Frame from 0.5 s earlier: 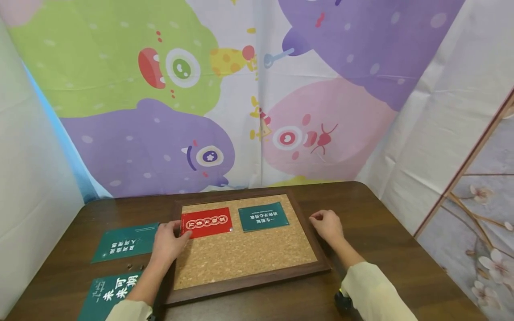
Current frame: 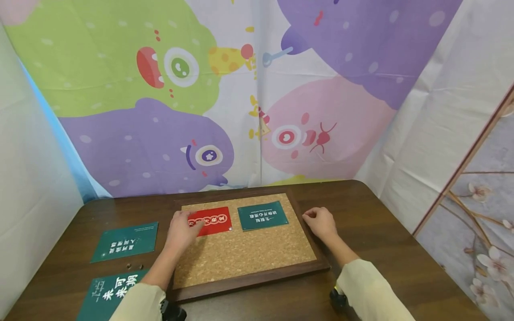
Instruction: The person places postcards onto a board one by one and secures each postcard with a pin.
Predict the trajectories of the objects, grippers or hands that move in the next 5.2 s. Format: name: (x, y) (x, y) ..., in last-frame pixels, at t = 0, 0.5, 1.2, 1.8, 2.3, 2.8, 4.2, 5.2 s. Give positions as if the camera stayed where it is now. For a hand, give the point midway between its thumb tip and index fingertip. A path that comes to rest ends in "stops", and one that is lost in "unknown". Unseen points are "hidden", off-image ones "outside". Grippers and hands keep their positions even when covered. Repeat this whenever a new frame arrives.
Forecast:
small metal push pin: (303, 216) (297, 215) (290, 216) (286, 217) (285, 218) stops
left hand: (200, 214) (218, 212) (237, 214) (247, 216) (255, 219) stops
right hand: (299, 213) (293, 212) (286, 214) (283, 214) (282, 215) (282, 215) (284, 220) (284, 219)

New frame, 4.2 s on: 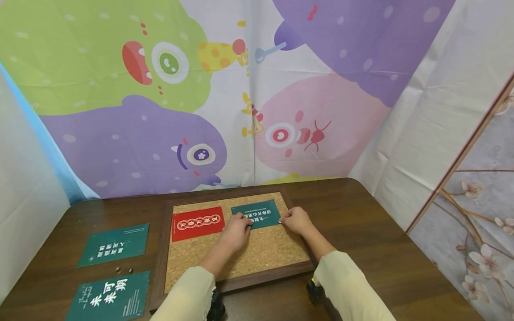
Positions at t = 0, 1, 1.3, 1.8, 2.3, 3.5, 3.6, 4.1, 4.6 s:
left hand: (250, 222) (250, 222) (249, 223) (250, 223) (250, 222) (250, 222) (250, 222) (248, 221) (236, 216)
right hand: (279, 219) (279, 218) (278, 218) (279, 218) (281, 216) (290, 211) stops

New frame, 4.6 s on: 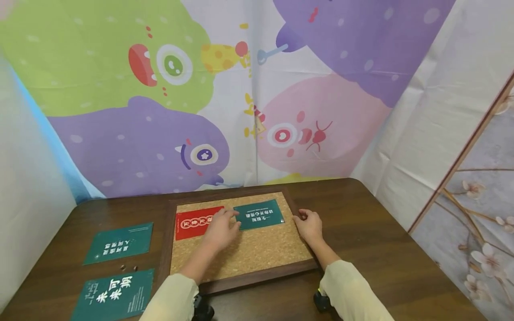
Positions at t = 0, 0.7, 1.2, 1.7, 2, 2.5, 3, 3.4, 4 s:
left hand: (238, 215) (214, 213) (193, 215) (171, 220) (158, 223) (140, 230) (121, 236) (111, 239) (106, 243)

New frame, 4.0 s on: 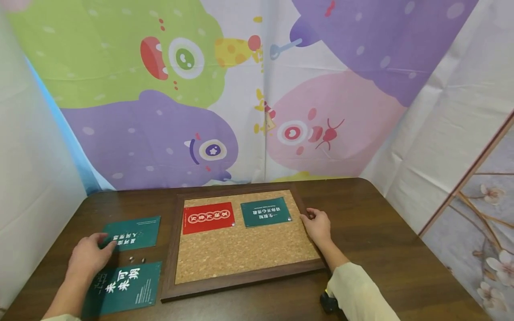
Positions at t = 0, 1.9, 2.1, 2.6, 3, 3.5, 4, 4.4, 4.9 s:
green postcard with white text and a star: (128, 235) (127, 232) (129, 230) (134, 228) (139, 229) (148, 231) (157, 234) (160, 237) (165, 239)
left hand: (115, 235) (99, 228) (102, 227) (109, 229) (114, 228) (124, 229) (131, 233) (133, 236) (138, 239)

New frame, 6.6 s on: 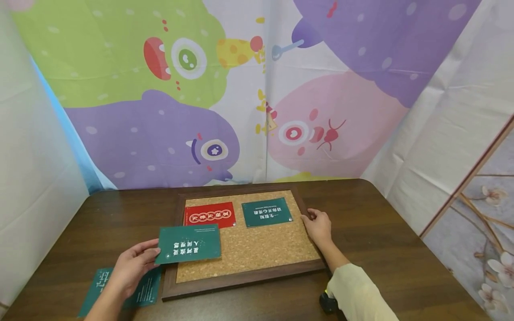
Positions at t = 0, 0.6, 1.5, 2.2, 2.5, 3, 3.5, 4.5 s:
green postcard with white text and a star: (189, 243) (197, 246) (207, 245) (211, 245) (213, 247) stops
left hand: (162, 240) (171, 241) (182, 240) (185, 243) (187, 245) (187, 249) (186, 251) (165, 243)

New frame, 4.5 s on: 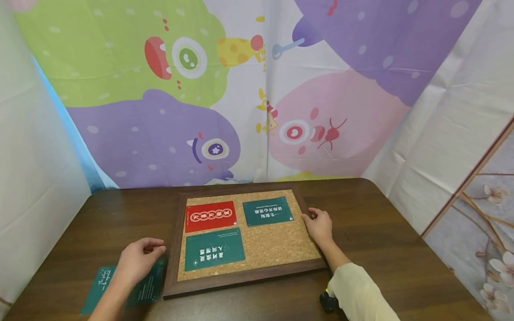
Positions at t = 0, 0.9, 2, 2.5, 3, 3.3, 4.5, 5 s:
left hand: (166, 241) (134, 247) (133, 252) (135, 251) (139, 250) (138, 250) (137, 248) (138, 244)

